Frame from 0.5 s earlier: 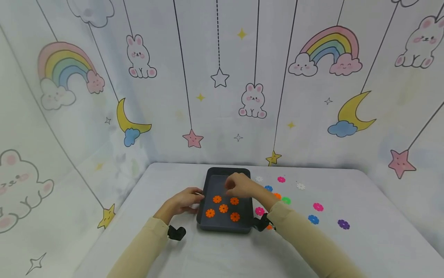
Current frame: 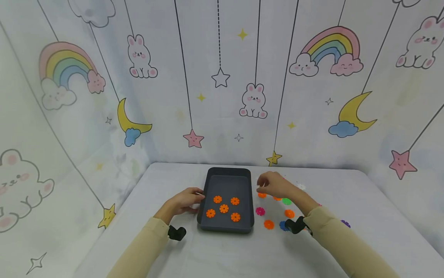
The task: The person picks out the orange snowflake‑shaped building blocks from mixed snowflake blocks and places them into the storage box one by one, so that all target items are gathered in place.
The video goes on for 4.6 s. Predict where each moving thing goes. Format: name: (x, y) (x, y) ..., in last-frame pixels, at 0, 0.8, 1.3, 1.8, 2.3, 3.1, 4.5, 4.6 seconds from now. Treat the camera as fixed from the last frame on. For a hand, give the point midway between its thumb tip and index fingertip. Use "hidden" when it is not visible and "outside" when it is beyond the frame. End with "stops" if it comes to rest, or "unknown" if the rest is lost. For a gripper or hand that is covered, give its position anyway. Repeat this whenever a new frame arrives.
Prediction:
orange snowflake block: (277, 198) (277, 198) (277, 197) (276, 197) (271, 191) (245, 186) (227, 191) (227, 191)
right hand: (259, 189) (281, 197) (280, 199) (280, 196) (274, 190) (248, 184) (232, 191) (232, 191)

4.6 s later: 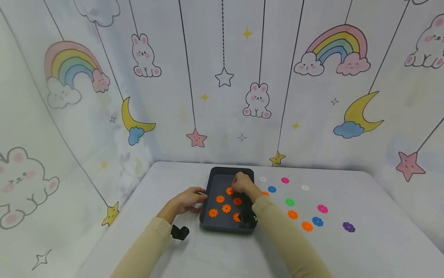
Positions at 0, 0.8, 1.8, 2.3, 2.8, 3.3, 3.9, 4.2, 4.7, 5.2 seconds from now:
orange snowflake block: (266, 194) (266, 194) (266, 194) (266, 194) (264, 195) (265, 195) (263, 193) (251, 189) (227, 184) (218, 187)
right hand: (235, 192) (254, 186) (270, 195) (268, 196) (267, 197) (268, 197) (267, 192) (256, 188) (231, 183) (221, 186)

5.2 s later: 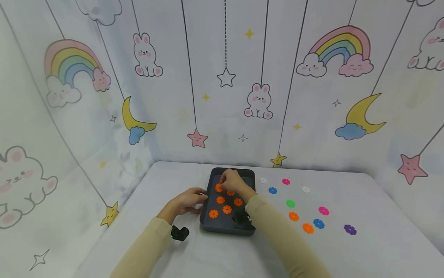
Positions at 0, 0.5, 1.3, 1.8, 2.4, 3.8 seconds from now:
right hand: (222, 186) (220, 188) (226, 184) (244, 189) (272, 201) (298, 219)

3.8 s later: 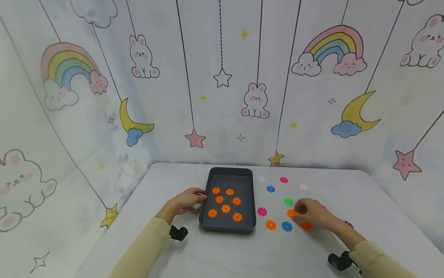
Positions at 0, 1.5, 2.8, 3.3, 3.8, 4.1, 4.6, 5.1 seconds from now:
orange snowflake block: (292, 214) (247, 189) (241, 190) stops
right hand: (296, 216) (251, 188) (242, 188) (244, 186) (261, 189) (271, 196) (276, 213) (275, 223)

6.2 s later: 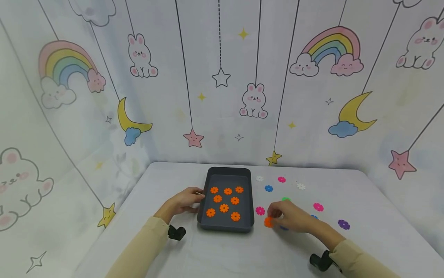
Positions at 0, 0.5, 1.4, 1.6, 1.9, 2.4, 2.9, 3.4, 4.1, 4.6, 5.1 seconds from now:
orange snowflake block: (268, 222) (260, 201) (233, 183) (228, 181) (224, 179) (222, 182) stops
right hand: (271, 221) (264, 201) (234, 183) (231, 180) (227, 178) (224, 180) (225, 182) (224, 181) (239, 181) (269, 194) (298, 215)

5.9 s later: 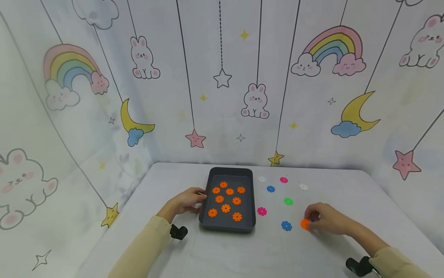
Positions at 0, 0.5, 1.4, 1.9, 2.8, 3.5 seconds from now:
orange snowflake block: (305, 224) (300, 217) (266, 200) (256, 194) (236, 180) (234, 183)
right hand: (308, 226) (302, 216) (269, 199) (258, 193) (239, 179) (238, 181)

